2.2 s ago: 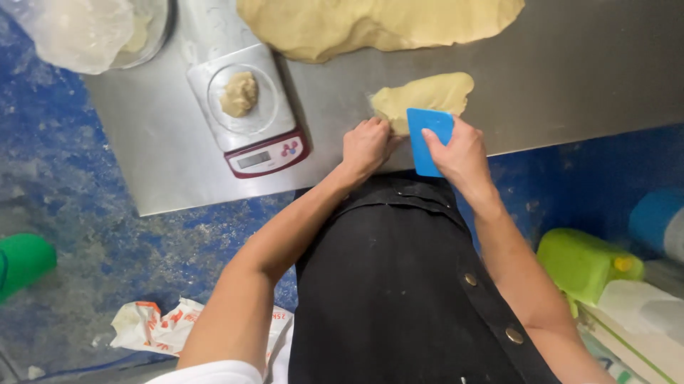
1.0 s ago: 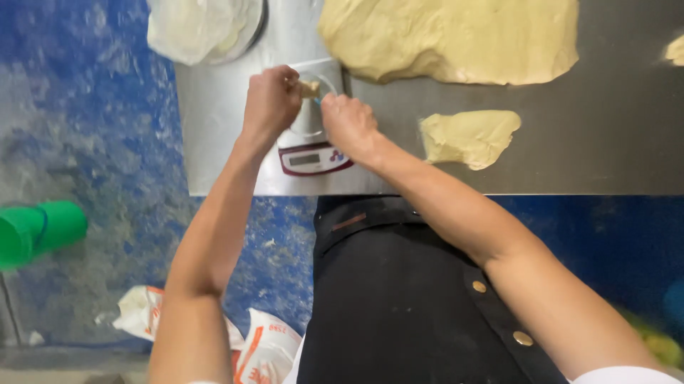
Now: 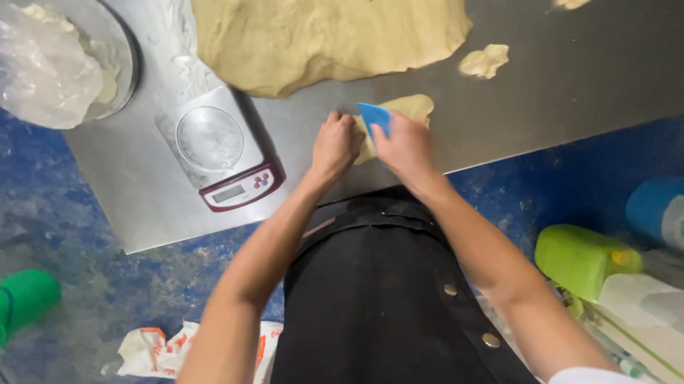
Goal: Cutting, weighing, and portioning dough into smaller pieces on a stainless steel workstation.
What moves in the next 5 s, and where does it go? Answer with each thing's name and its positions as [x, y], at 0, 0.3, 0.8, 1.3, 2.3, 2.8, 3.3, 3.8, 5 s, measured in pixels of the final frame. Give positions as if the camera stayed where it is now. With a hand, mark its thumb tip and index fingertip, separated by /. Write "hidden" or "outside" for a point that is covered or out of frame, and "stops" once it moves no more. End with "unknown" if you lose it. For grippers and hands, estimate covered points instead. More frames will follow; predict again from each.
blue plastic dough scraper: [375, 119] [326, 82] [299, 104] [375, 136] [360, 136] [365, 157] [339, 139] [376, 147] [335, 162]
medium slab of yellow dough: [398, 119] [390, 119] [382, 118] stops
small dough portion: hidden [331, 144] [227, 131] [176, 133] stops
left hand: [359, 140]/[351, 129] [322, 147]/[315, 140] [240, 141]/[226, 134] [333, 149]/[321, 143] [254, 127]/[181, 91] [338, 151]/[331, 152] [220, 133]/[189, 125] [342, 152]/[323, 143] [215, 137]/[181, 122]
right hand: [373, 127]/[380, 120] [328, 91]/[338, 92] [292, 92]/[304, 87] [366, 125]/[375, 117] [350, 125]/[365, 120] [355, 147]/[364, 138] [328, 128]/[343, 124] [366, 134]/[375, 127] [325, 157]/[335, 149]

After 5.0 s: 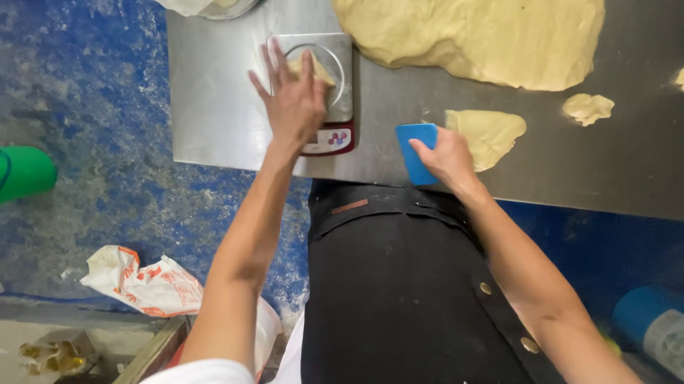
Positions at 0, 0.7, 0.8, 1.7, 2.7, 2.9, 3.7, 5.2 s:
blue plastic dough scraper: [418, 151] [436, 158] [427, 152] [321, 87] [502, 223] [537, 204] [486, 135] [439, 133]
medium slab of yellow dough: [485, 135] [485, 135] [485, 135] [485, 135] [485, 135] [485, 135] [409, 157] [475, 134]
small dough portion: [312, 69] [312, 69] [312, 69] [321, 61] outside hidden hidden hidden
left hand: [323, 81]/[305, 51] [415, 153]/[407, 151] [405, 153]/[403, 151] [328, 25]/[322, 40] outside [532, 101]/[516, 80] [393, 133]/[385, 125] [423, 158]/[419, 155]
right hand: [413, 142]/[422, 139] [432, 145]/[441, 141] [423, 137]/[431, 135] [340, 105]/[340, 103] [508, 213]/[514, 219] [540, 192]/[539, 193] [484, 128]/[505, 150] [437, 137]/[445, 138]

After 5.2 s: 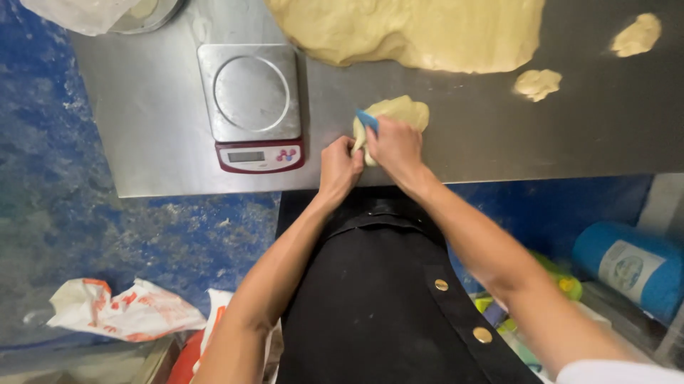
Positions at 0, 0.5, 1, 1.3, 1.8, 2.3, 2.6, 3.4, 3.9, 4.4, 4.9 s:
blue plastic dough scraper: [368, 122] [402, 128] [362, 105] [435, 122] [405, 168] [367, 139] [411, 139] [369, 127] [438, 134] [397, 175] [360, 151]
medium slab of yellow dough: [398, 119] [381, 127] [402, 122] [402, 122] [393, 120] [385, 118] [385, 118] [385, 118] [385, 118] [379, 125] [393, 121]
small dough portion: hidden [364, 132] [276, 98] [257, 91] stops
left hand: [360, 149]/[356, 146] [367, 166]/[359, 137] [284, 115]/[258, 87] [310, 114]/[297, 102] [364, 150]/[356, 148] [282, 114]/[261, 92] [349, 153]/[332, 124] [351, 139]/[350, 129] [370, 141]/[354, 128] [351, 155]/[347, 149] [313, 137]/[295, 117]
right hand: [367, 126]/[375, 126] [395, 121]/[403, 117] [357, 97]/[365, 94] [431, 109]/[438, 109] [400, 159]/[407, 153] [361, 128]/[374, 132] [404, 123]/[412, 127] [364, 117]/[378, 120] [433, 119]/[442, 124] [389, 166]/[396, 161] [353, 141]/[367, 142]

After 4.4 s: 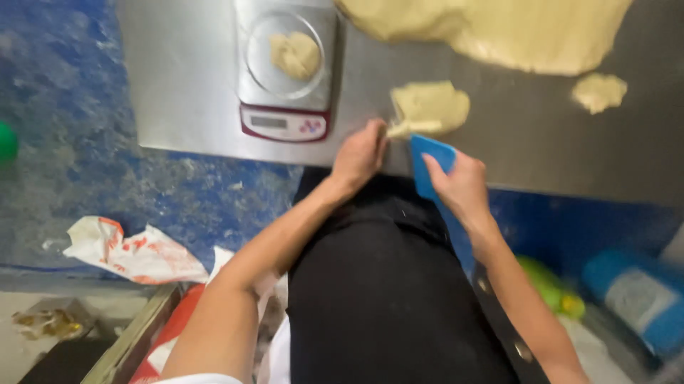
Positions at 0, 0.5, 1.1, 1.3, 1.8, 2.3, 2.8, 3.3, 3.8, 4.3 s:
blue plastic dough scraper: [431, 165] [395, 133] [452, 159] [424, 161] [385, 143] [447, 150] [421, 155] [396, 136] [453, 145] [407, 150]
medium slab of yellow dough: [430, 108] [436, 108] [435, 108] [430, 108] [434, 108] [434, 108] [424, 103] [441, 98] [441, 98] [436, 91]
left hand: [384, 136]/[382, 129] [354, 109]/[340, 84] [417, 139]/[407, 133] [394, 137]/[386, 136] [364, 130]/[358, 122] [367, 90]/[360, 71] [383, 136]/[375, 135] [363, 112]/[359, 95] [396, 119]/[389, 109] [375, 131]/[377, 124]
right hand: [425, 155]/[432, 150] [390, 122]/[403, 126] [450, 143]/[459, 146] [422, 149]/[431, 144] [381, 129]/[393, 130] [446, 133]/[454, 136] [418, 142]/[424, 137] [392, 121]/[403, 124] [452, 127]/[459, 132] [403, 137]/[411, 132]

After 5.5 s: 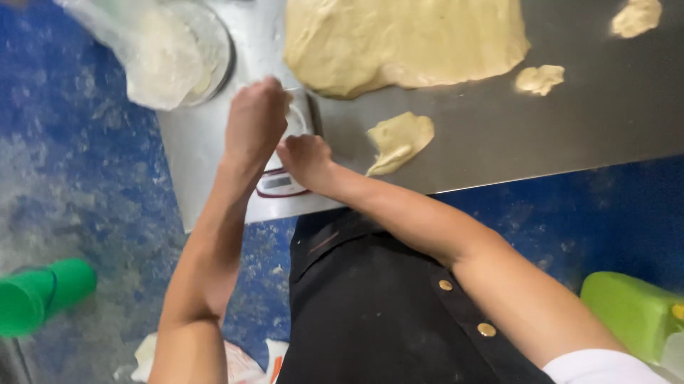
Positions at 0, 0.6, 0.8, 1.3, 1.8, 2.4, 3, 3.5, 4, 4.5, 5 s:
blue plastic dough scraper: hidden [494, 234] [517, 252] [478, 196] [367, 123] [352, 154] [439, 179] [409, 167] [409, 159] [408, 167] [404, 166]
medium slab of yellow dough: [401, 141] [401, 141] [401, 141] [401, 141] [413, 165] [412, 144] stops
small dough portion: [286, 101] [680, 128] [608, 99] stops
small dough portion: hidden hidden hidden hidden [377, 178] [320, 151] [276, 124] [308, 140] [298, 132] [295, 127] [268, 122]
left hand: [285, 97]/[276, 101] [676, 167]/outside [580, 173]/[602, 133] [427, 157]/[422, 140] [370, 186]/[366, 175] [327, 161]/[321, 146] [325, 136]/[312, 116] [391, 178]/[380, 176] [313, 136]/[304, 130] [329, 129]/[299, 109] [294, 134]/[250, 126]
right hand: [295, 157]/[295, 158] [487, 227]/[494, 222] [521, 240]/[530, 235] [475, 188]/[482, 171] [369, 131]/[379, 129] [347, 147]/[354, 138] [436, 169]/[445, 163] [408, 174]/[412, 173] [406, 169]/[409, 167] [406, 176]/[410, 172] [400, 175]/[403, 170]

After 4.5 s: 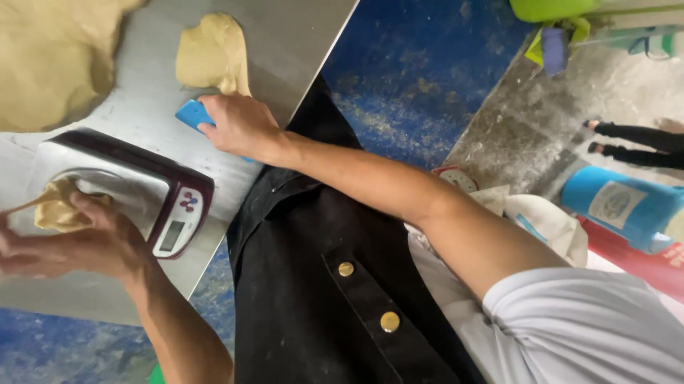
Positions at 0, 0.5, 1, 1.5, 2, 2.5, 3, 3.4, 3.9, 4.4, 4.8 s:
blue plastic dough scraper: [196, 115] [184, 126] [211, 96] [190, 147] [156, 143] [198, 109] [201, 150] [159, 149] [181, 137] [196, 132] [165, 145]
small dough portion: [64, 207] [53, 219] stops
left hand: [68, 190]/[16, 211] [49, 236]/outside [215, 146]/[190, 138] [207, 150]/[186, 152] [94, 206]/[59, 212] [179, 153]/[161, 148] [174, 157]/[167, 157] [113, 181]/[84, 185] [84, 199]/[66, 204] [174, 150]/[171, 152] [176, 160]/[172, 161]
right hand: [203, 128]/[208, 114] [191, 141]/[193, 128] [190, 94]/[191, 74] [186, 153]/[195, 138] [146, 148]/[148, 131] [174, 109]/[180, 89] [185, 154]/[188, 135] [147, 152]/[153, 135] [159, 140]/[167, 123] [176, 134]/[181, 115] [152, 149]/[161, 132]

